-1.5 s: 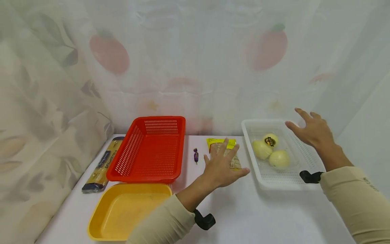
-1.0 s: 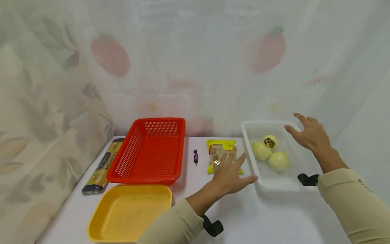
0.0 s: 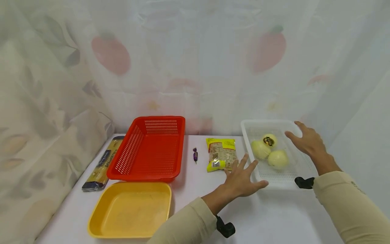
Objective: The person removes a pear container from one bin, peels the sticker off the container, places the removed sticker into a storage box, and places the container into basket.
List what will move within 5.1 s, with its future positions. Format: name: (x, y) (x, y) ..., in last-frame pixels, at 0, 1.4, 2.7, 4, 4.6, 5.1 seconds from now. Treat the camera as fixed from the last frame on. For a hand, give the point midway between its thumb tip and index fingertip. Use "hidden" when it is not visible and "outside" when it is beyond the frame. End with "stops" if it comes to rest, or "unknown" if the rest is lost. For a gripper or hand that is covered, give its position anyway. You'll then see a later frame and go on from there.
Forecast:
clear plastic container of pears: (272, 149) (272, 149) (271, 149) (280, 141) (284, 138) (284, 139)
round black and gold sticker: (268, 141) (268, 141) (268, 141) (279, 133) (284, 129) (284, 130)
right hand: (289, 126) (284, 140) (283, 147) (295, 140) (302, 140) (303, 140)

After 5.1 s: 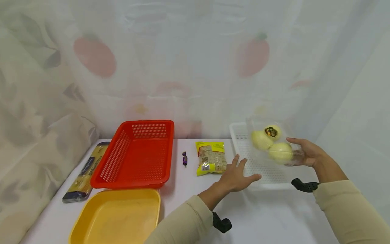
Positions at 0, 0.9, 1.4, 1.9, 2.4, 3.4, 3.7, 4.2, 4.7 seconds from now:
clear plastic container of pears: (272, 141) (260, 140) (252, 142) (243, 144) (232, 149) (213, 166) (211, 171) (208, 181) (206, 188)
round black and gold sticker: (271, 132) (258, 131) (249, 131) (241, 132) (230, 136) (211, 156) (209, 162) (206, 173) (204, 180)
left hand: (249, 167) (239, 136) (230, 140) (221, 143) (211, 149) (191, 169) (189, 174) (187, 186) (185, 193)
right hand: (288, 141) (277, 137) (267, 140) (260, 145) (251, 152) (231, 171) (228, 176) (224, 187) (223, 193)

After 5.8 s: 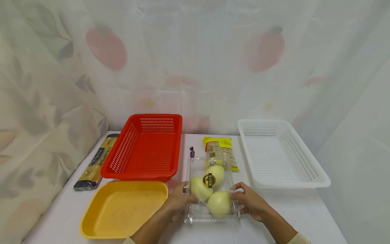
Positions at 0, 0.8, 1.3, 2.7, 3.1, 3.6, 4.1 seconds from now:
right hand: (227, 192) (237, 183) (237, 175) (209, 162) (206, 165) (204, 169) (203, 174)

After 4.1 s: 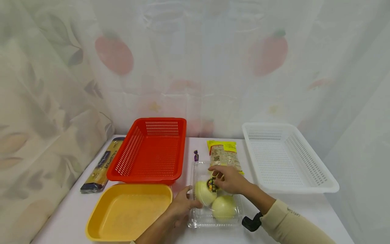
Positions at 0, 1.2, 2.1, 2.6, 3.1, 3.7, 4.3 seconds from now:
right hand: (207, 177) (205, 179) (211, 180) (215, 181) (218, 182) stops

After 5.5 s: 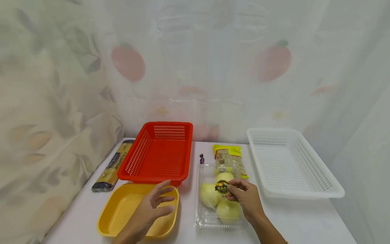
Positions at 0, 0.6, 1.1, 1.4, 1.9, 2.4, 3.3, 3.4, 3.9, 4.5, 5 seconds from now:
left hand: (168, 193) (148, 194) (137, 195) (130, 195) (121, 197) (113, 199) (110, 207) (110, 208) (114, 213) (114, 216) (111, 216)

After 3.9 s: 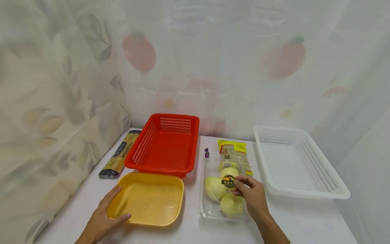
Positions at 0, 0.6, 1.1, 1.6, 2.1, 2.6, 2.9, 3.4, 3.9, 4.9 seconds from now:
round black and gold sticker: (229, 181) (229, 180) (225, 175) (214, 169) (199, 163) (186, 161) (179, 162) (163, 168) (152, 177) (147, 191)
right hand: (231, 182) (231, 180) (228, 176) (216, 168) (201, 161) (187, 158) (179, 160) (163, 167) (151, 176) (145, 190)

